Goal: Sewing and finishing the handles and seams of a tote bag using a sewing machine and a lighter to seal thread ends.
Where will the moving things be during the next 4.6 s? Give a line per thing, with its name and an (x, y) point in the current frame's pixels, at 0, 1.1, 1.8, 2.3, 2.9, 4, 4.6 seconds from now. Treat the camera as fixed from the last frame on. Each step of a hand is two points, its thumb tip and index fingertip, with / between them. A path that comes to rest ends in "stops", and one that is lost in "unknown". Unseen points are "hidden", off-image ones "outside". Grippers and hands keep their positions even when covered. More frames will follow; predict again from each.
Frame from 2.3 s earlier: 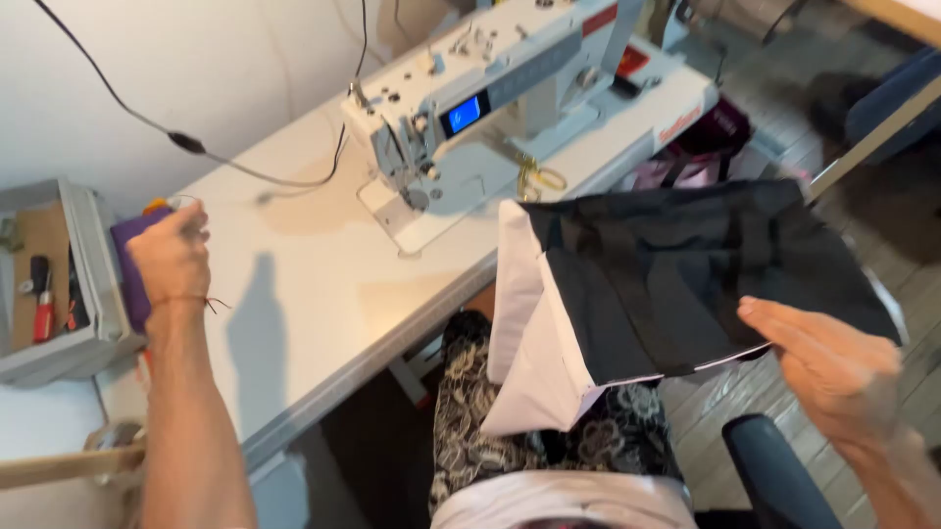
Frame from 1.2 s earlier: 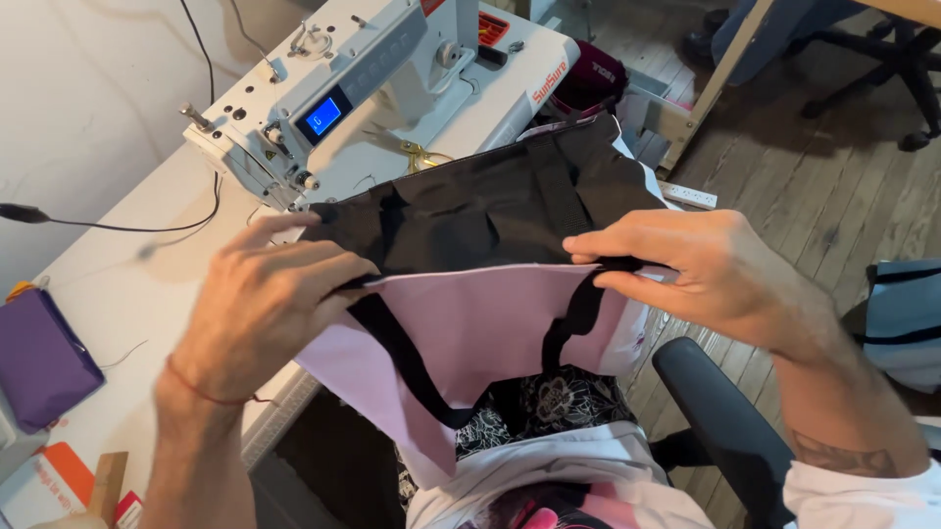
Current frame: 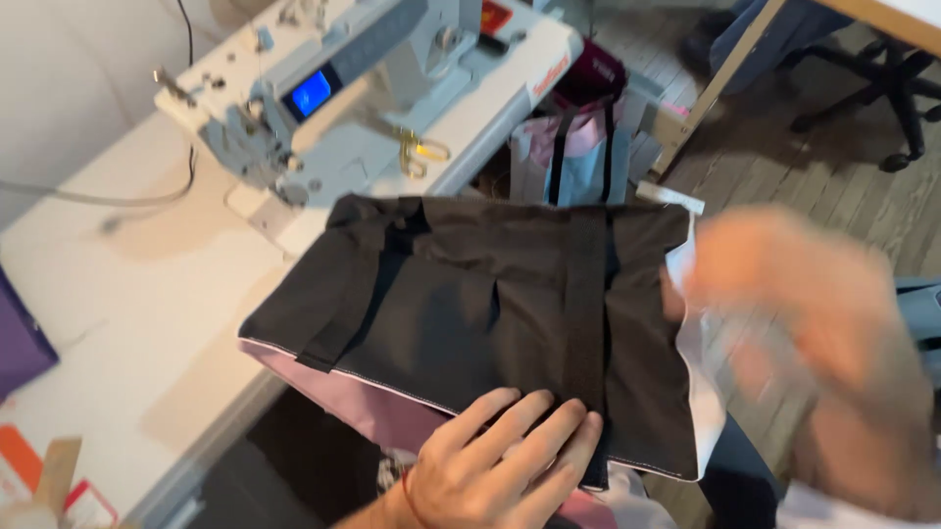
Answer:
black and pink tote bag: (485, 323) (488, 291) (456, 266) (464, 255) (470, 257) (671, 280) (732, 321)
left hand: (576, 440)/(582, 420) (567, 400)/(589, 379) (574, 276)/(569, 222) (576, 280)/(578, 223) (581, 289)/(582, 213) (716, 427)/(735, 402) (731, 473)/(745, 461)
right hand: (706, 361)/(677, 296) (629, 165)/(624, 108) (607, 277)/(609, 245) (609, 280)/(626, 257) (621, 284)/(640, 260) (747, 448)/(806, 443) (762, 515)/outside

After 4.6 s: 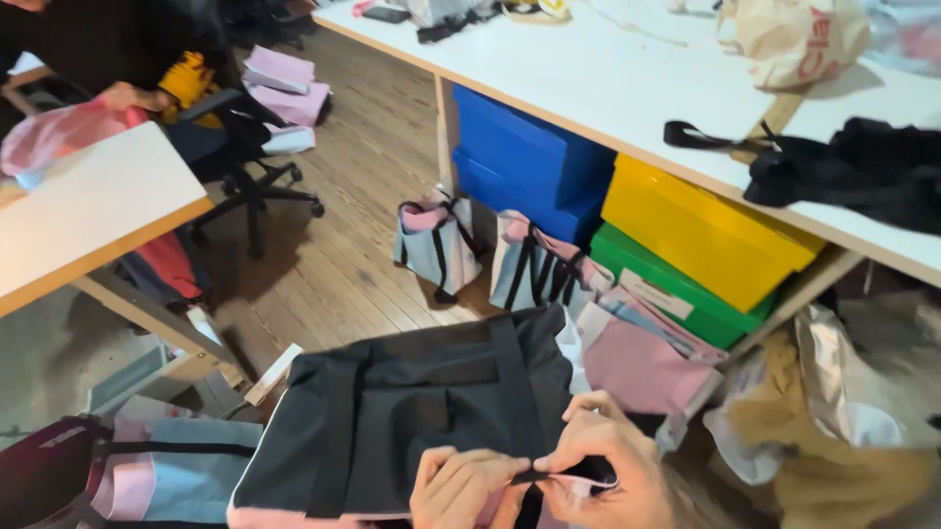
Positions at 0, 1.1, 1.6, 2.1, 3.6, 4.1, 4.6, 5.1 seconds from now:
black and pink tote bag: (412, 433) (452, 412) (427, 419) (421, 385) (439, 354) (447, 356) (450, 350) (441, 360)
blue lighter: hidden hidden hidden hidden hidden hidden (604, 183) (547, 249)
left hand: (520, 472)/(512, 462) (536, 482)/(534, 464) (475, 436)/(469, 415) (475, 370)/(466, 358) (496, 338)/(486, 326) (507, 342)/(497, 324) (511, 347)/(494, 343) (520, 361)/(514, 350)
right hand: (546, 473)/(563, 455) (553, 480)/(601, 463) (608, 206)/(634, 151) (675, 206)/(701, 171) unknown

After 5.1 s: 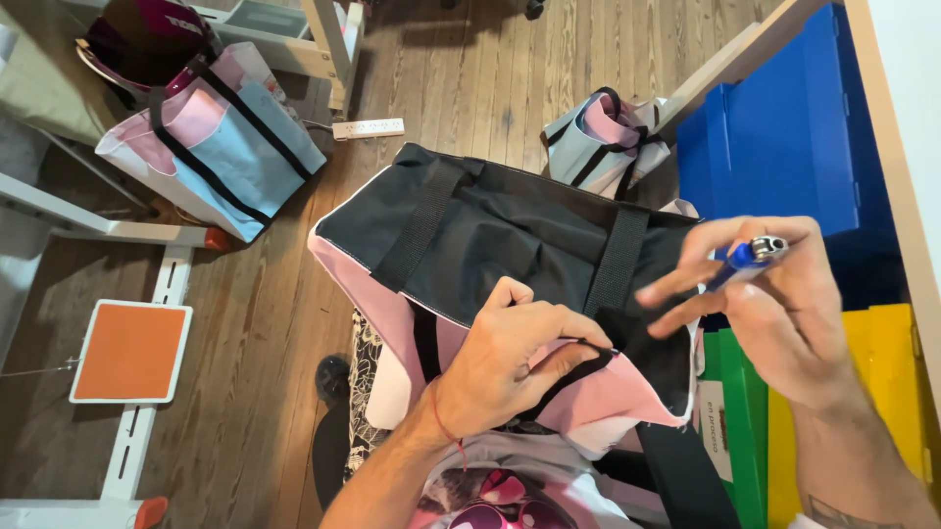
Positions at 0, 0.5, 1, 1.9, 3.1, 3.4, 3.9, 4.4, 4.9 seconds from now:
black and pink tote bag: (507, 287) (510, 279) (508, 280) (509, 277) (507, 279) (503, 279) (506, 277) (520, 282) (528, 275)
blue lighter: (747, 260) (736, 286) (731, 281) (678, 313) (622, 390) stops
left hand: (593, 357)/(598, 344) (594, 368)/(607, 365) (594, 370)/(606, 366) (592, 364)/(602, 360) (543, 394)/(559, 392) (541, 396)/(555, 397) (542, 398)/(557, 398) (548, 405)/(561, 403) (550, 402)/(562, 400)
right hand: (740, 282)/(742, 247) (751, 301)/(720, 278) (740, 290)/(707, 281) (682, 329)/(678, 296) (630, 385)/(618, 402) (627, 378)/(611, 374) (633, 382)/(630, 398) (628, 385)/(629, 402) (629, 382)/(612, 392)

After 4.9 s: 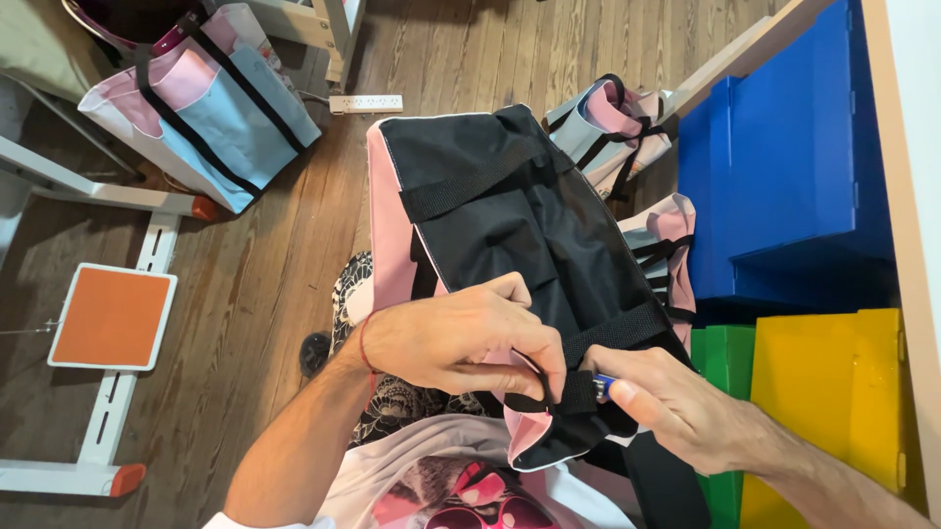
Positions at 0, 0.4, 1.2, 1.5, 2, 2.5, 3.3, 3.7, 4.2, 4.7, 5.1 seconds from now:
blue lighter: (604, 386) (619, 387) (593, 392) (591, 388) (587, 390) (591, 384) (581, 389) (583, 398) (582, 392) (583, 397) (579, 400)
left hand: (536, 405)/(549, 402) (533, 405)/(546, 402) (521, 404)/(532, 402) (523, 404)/(530, 404) (520, 409)/(528, 406) (520, 411)/(528, 407) (517, 413)/(524, 409) stops
right hand: (616, 384)/(598, 392) (621, 395)/(622, 401) (600, 394)/(585, 399) (597, 388)/(578, 397) (593, 387)/(577, 398) (591, 386)/(595, 397) (589, 387)/(571, 397) (586, 400)/(574, 403) (587, 394)/(573, 400) (589, 399)/(581, 404) (585, 406)/(579, 408)

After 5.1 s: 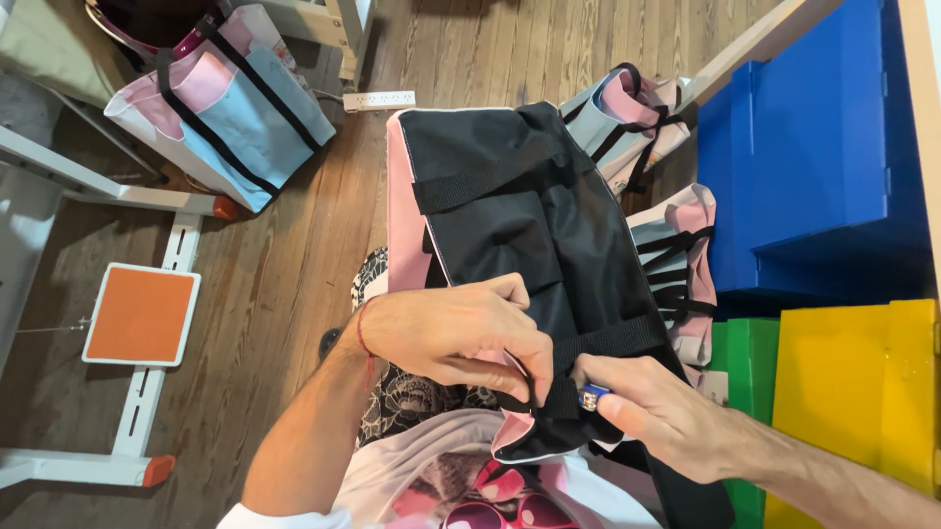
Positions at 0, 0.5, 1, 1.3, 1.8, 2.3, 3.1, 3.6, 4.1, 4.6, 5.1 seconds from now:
blue lighter: (594, 397) (594, 402) (612, 396) (589, 403) (582, 402) (582, 405) (582, 399) (581, 392) stops
right hand: (600, 404)/(594, 405) (598, 408)/(598, 408) (601, 414)/(609, 411) (592, 404)/(600, 408) (585, 407)/(602, 411) (588, 411)/(593, 411) (589, 400)/(589, 410) (588, 391)/(580, 401) stops

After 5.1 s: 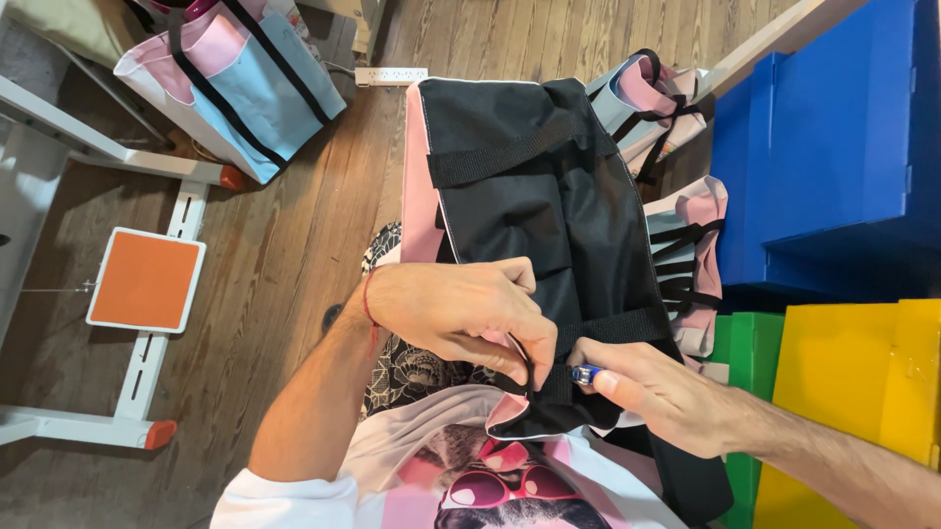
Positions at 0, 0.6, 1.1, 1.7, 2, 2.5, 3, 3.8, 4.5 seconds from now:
black and pink tote bag: (532, 250) (532, 249) (535, 248) (534, 246) (525, 239) (518, 236) (518, 232) (505, 237) (362, 351)
blue lighter: (587, 375) (586, 390) (634, 339) outside hidden hidden hidden hidden hidden
left hand: (519, 391)/(529, 387) (518, 393)/(526, 389) (519, 387)/(527, 383) (577, 343)/(587, 338) (585, 347)/(595, 341) (589, 340)/(597, 333) (583, 336)/(588, 329) (579, 310)/(587, 296) (438, 340)/(453, 322)
right hand: (597, 374)/(592, 387) (592, 394)/(608, 398) (654, 329)/(625, 358) (888, 227)/(855, 206) (767, 284)/(775, 203) (717, 415)/(632, 256) (744, 405)/(632, 258) (601, 353)/(628, 304) (579, 213)/(567, 164)

